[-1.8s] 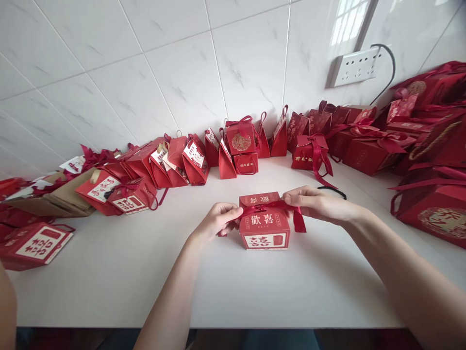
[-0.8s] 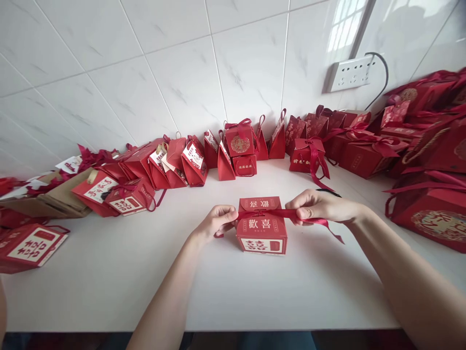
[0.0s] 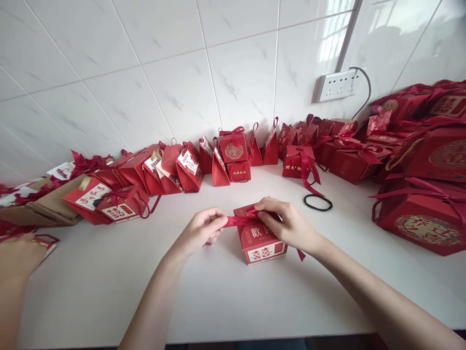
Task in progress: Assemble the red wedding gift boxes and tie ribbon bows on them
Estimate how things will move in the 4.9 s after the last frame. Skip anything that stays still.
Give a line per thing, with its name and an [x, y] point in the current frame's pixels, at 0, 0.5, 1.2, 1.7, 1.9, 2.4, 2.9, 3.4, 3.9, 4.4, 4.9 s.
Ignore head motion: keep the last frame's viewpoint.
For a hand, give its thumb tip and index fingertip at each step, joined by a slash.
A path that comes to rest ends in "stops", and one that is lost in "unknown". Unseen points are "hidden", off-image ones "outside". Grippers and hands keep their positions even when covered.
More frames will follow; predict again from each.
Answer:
red gift box with satin ribbon: [261, 234] [265, 237] [271, 246] [265, 243] [265, 243] [264, 244] [266, 245] [266, 247] [266, 247] [261, 244] [264, 242]
left hand: [230, 217]/[225, 223] [236, 219]/[242, 221] [245, 216]/[248, 222] [248, 198]/[245, 197] [247, 203]/[244, 207] [248, 209]/[247, 212] [253, 221]/[252, 225] [256, 215]/[261, 227] [253, 214]/[259, 227] [249, 211]/[255, 224] [247, 216]/[240, 228]
right hand: [260, 211]/[253, 220] [258, 209]/[254, 204] [256, 212]/[249, 218] [257, 213]/[248, 219] [253, 215]/[246, 222] [253, 222]/[247, 230] [260, 214]/[259, 220] [260, 211]/[260, 220] [271, 220]/[266, 230] [257, 223]/[258, 228] [272, 218]/[273, 225]

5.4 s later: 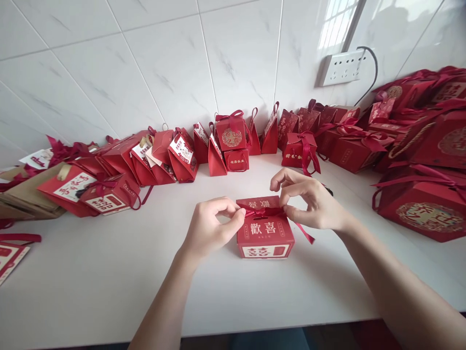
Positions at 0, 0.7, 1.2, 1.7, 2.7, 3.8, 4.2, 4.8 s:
red gift box with satin ribbon: [264, 228] [262, 229] [265, 230] [267, 237] [265, 239] [267, 249] stops
left hand: [243, 212]/[232, 228] [245, 210]/[236, 222] [247, 214]/[239, 226] [250, 219]/[241, 230] [252, 223]/[255, 208] [256, 236]/[278, 215] [256, 235]/[277, 211] [257, 236]/[275, 208]
right hand: [285, 209]/[286, 216] [285, 251]/[314, 269] [294, 210]/[309, 225] [255, 193]/[260, 202] [292, 206]/[307, 232] [270, 248]/[293, 252] [286, 235]/[300, 246] [275, 223]/[296, 248]

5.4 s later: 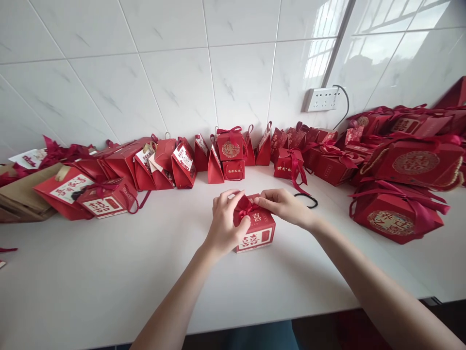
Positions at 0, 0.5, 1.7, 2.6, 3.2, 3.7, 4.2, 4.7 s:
red gift box with satin ribbon: [255, 225] [252, 222] [253, 223] [253, 225] [252, 226] [255, 221] [248, 215] [249, 212]
left hand: [246, 216]/[245, 193] [249, 215]/[228, 224] [239, 211]/[226, 221] [235, 207]/[225, 219] [234, 202]/[228, 208] [244, 221]/[241, 228] [211, 191]/[205, 209] [244, 223]/[237, 239]
right hand: [252, 199]/[265, 211] [257, 204]/[264, 215] [266, 210]/[279, 215] [271, 208]/[277, 209] [266, 229]/[251, 195] [268, 227]/[254, 191] [267, 202]/[262, 186] [257, 225]/[258, 183]

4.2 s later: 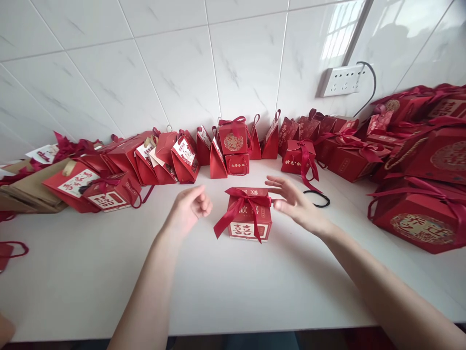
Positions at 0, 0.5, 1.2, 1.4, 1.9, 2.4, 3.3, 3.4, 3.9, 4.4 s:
red gift box with satin ribbon: [248, 215] [249, 212] [255, 221] [256, 221] [256, 221] [260, 221] stops
left hand: [206, 190]/[200, 209] [242, 225]/[234, 241] [227, 193]/[227, 202] [239, 204]/[234, 210] [238, 203]/[227, 214] [242, 206]/[236, 206] [236, 209]/[238, 206] [236, 209]/[244, 203] [247, 215]/[260, 206] [247, 214]/[260, 207]
right hand: [269, 202]/[265, 183] [258, 226]/[261, 180] [269, 235]/[251, 195] [270, 235]/[251, 197] [265, 199]/[278, 211] [269, 193]/[271, 209] [271, 190]/[273, 206] [274, 192]/[277, 210] [279, 220]/[299, 243] [280, 209]/[289, 224]

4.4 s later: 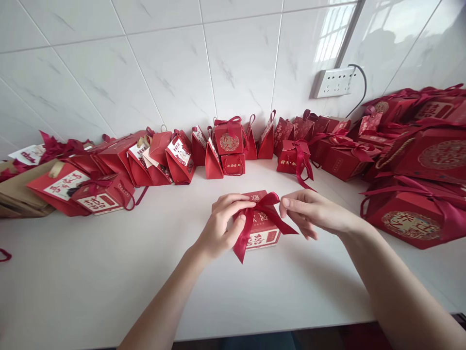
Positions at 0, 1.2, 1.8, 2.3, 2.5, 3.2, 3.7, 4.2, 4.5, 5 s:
left hand: [243, 214]/[256, 207] [249, 223]/[257, 209] stops
right hand: [276, 209]/[285, 224] [262, 218]/[273, 225] [267, 207]/[273, 216] [277, 203]/[284, 225] [281, 214]/[294, 235] [285, 218]/[295, 231] [260, 218]/[268, 222] [265, 209]/[265, 206] [271, 208]/[269, 209] [289, 254]/[286, 264]

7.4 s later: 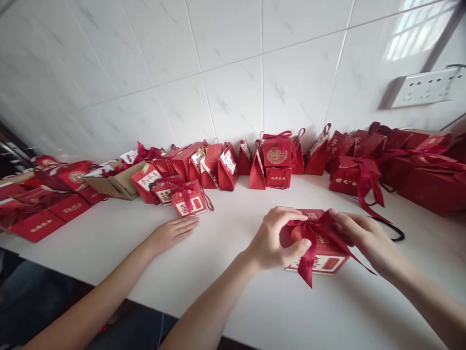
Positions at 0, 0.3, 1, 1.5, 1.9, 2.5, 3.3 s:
red gift box with satin ribbon: [317, 243] [315, 243] [310, 242] [307, 240] [300, 235] [314, 202] [319, 190]
red gift box with bow and cord handle: [189, 199] [189, 199] [189, 199] [186, 195] [212, 181] [281, 200] [311, 230]
left hand: [309, 241]/[310, 221] [291, 217]/[282, 222] [251, 197]/[249, 197] [203, 195]/[168, 201] [225, 191]/[190, 187] [287, 229]/[245, 188] [257, 205]/[261, 218]

